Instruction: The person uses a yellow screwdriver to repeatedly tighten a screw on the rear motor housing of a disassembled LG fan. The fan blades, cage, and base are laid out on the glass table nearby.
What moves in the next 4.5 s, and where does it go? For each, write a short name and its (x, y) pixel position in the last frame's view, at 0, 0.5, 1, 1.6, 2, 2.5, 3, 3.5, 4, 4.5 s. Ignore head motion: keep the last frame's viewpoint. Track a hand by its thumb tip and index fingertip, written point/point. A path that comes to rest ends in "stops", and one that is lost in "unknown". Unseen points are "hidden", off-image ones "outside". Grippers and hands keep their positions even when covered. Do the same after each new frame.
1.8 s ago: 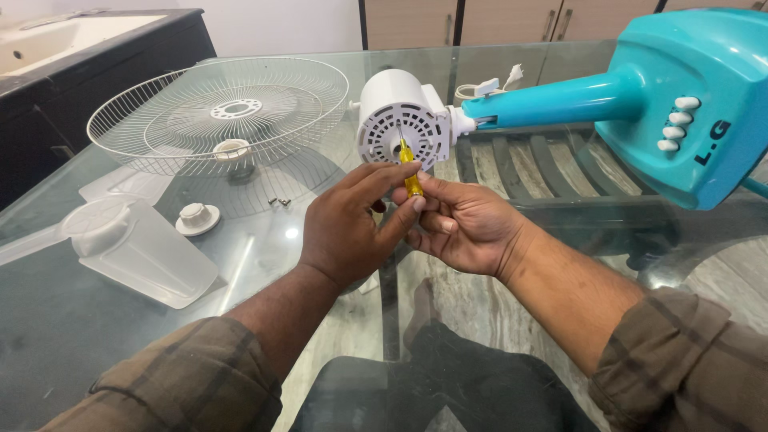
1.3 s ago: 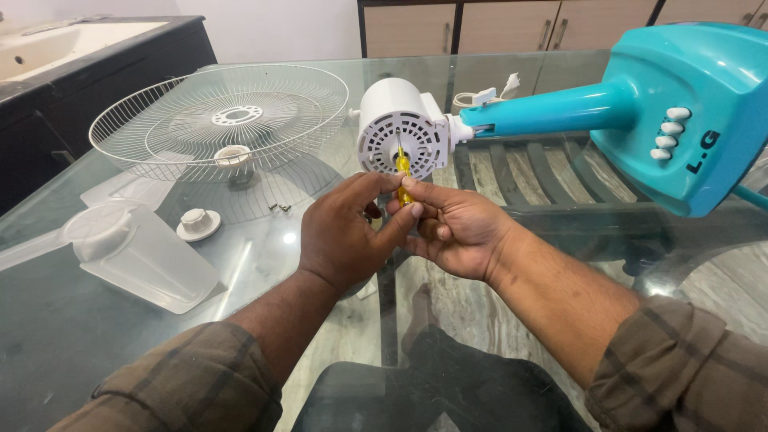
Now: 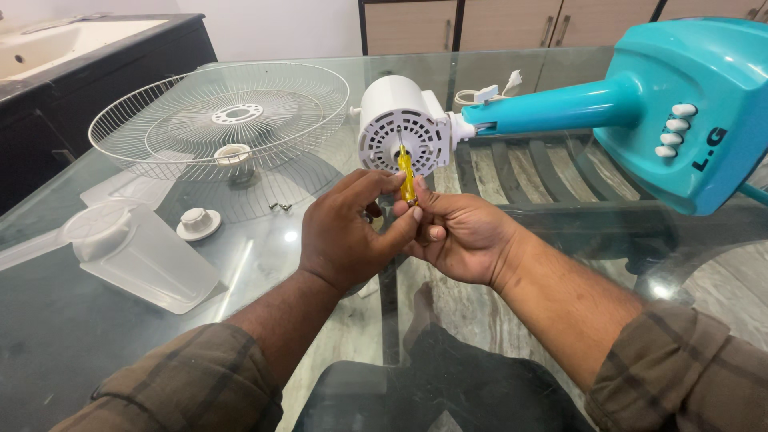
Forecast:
left hand: (415, 214)/(400, 181) (415, 217)/(398, 185) (419, 220)/(398, 193) (426, 208)/(398, 168) (416, 210)/(419, 165) (420, 216)/(399, 200) (412, 215)/(403, 174) (409, 217)/(409, 176) (418, 212)/(406, 177) (414, 210)/(404, 178)
right hand: (421, 179)/(406, 197) (417, 174)/(408, 194) (408, 179)/(408, 195) (425, 175)/(394, 188) (428, 177)/(410, 190) (417, 178)/(406, 195) (421, 185)/(399, 191) (424, 185)/(402, 188) (432, 180)/(400, 193) (426, 194)/(401, 195)

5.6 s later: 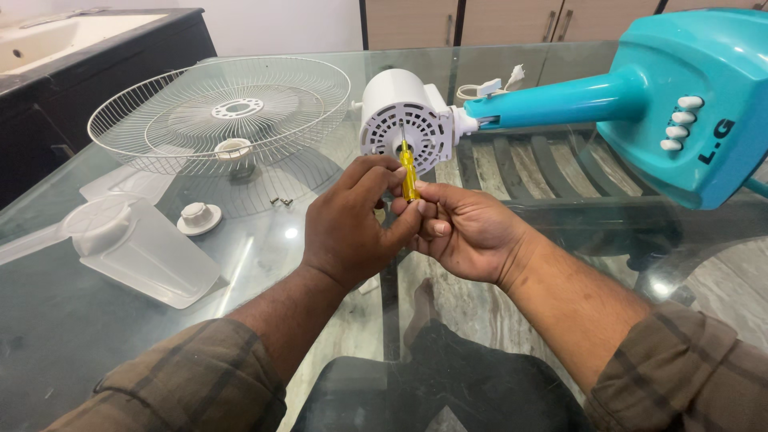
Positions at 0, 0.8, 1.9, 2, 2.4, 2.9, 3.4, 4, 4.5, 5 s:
right hand: (424, 182)/(404, 196) (423, 170)/(408, 190) (414, 166)/(410, 186) (413, 168)/(414, 187) (403, 176)/(401, 190) (417, 164)/(398, 189) (422, 171)/(408, 187) (406, 174)/(411, 185) (427, 171)/(399, 181) (418, 172)/(409, 188)

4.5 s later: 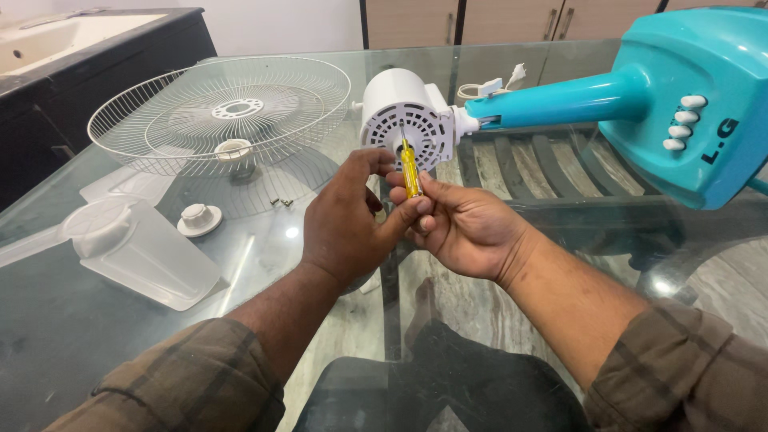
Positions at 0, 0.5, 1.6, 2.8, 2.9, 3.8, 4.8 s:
left hand: (431, 208)/(391, 167) (428, 212)/(404, 179) (424, 210)/(393, 166) (426, 210)/(404, 175) (424, 209)/(402, 173) (424, 215)/(395, 183) (416, 206)/(390, 210)
right hand: (427, 171)/(399, 181) (419, 172)/(410, 188) (425, 180)/(399, 186) (407, 176)/(401, 187) (415, 161)/(392, 182) (410, 161)/(393, 193) (647, 135)/(695, 91)

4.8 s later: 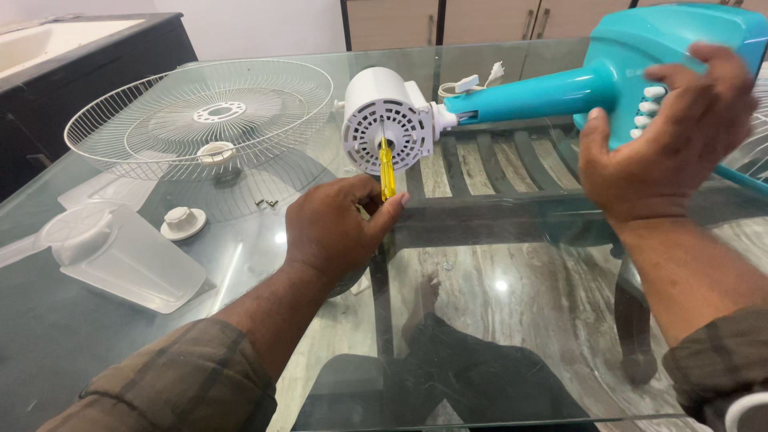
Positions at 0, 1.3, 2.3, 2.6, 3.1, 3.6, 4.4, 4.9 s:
yellow screwdriver: (385, 161) (368, 151) (366, 150) (355, 155) (374, 161) (380, 169) (401, 177) (404, 161)
left hand: (404, 205)/(379, 209) (376, 163)/(367, 180) (372, 163)/(379, 178) (361, 173)/(367, 185) (375, 182)/(374, 205) (391, 190)/(379, 213) (417, 221)/(387, 179) (408, 210)/(398, 183)
right hand: (623, 131)/(664, 88) (623, 161)/(696, 137) (628, 161)/(694, 138) (626, 153)/(699, 133) (641, 152)/(741, 124) (508, 174)/(522, 161) (400, 179)/(394, 192) (412, 169)/(393, 181)

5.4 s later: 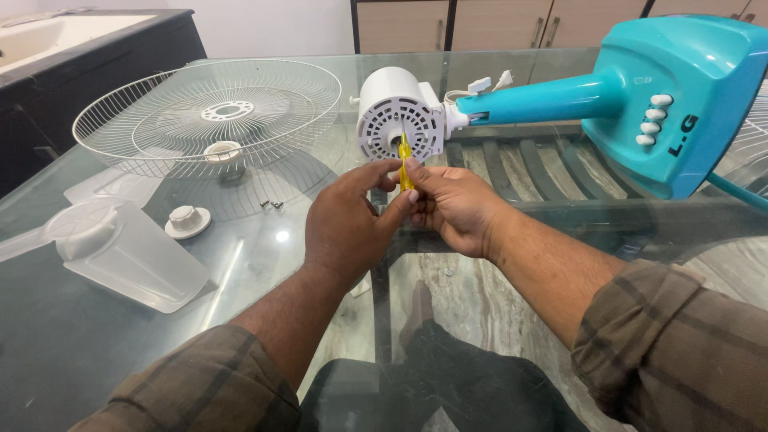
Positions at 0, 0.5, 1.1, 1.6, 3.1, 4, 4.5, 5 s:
left hand: (415, 199)/(398, 166) (417, 199)/(401, 167) (410, 197)/(395, 178) (411, 199)/(398, 178) (408, 197)/(397, 173) (414, 195)/(383, 157) (416, 194)/(395, 161) (416, 201)/(399, 168)

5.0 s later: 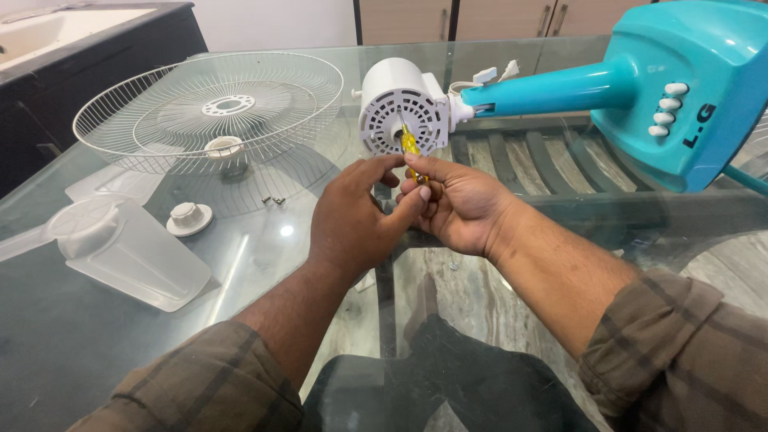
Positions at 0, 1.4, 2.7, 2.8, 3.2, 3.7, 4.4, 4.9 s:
yellow screwdriver: (409, 144) (428, 145) (403, 141) stops
left hand: (423, 195)/(404, 161) (420, 184)/(411, 160) (419, 187)/(412, 143) (417, 188)/(411, 146) (418, 186)/(412, 145) (419, 188)/(401, 144) (420, 190)/(405, 152) (417, 185)/(406, 158)
right hand: (416, 155)/(409, 168) (423, 156)/(403, 164) (419, 160)/(394, 174) (421, 161)/(394, 173) (422, 161)/(395, 171) (422, 162)/(393, 172) (419, 156)/(401, 169) (415, 157)/(400, 171)

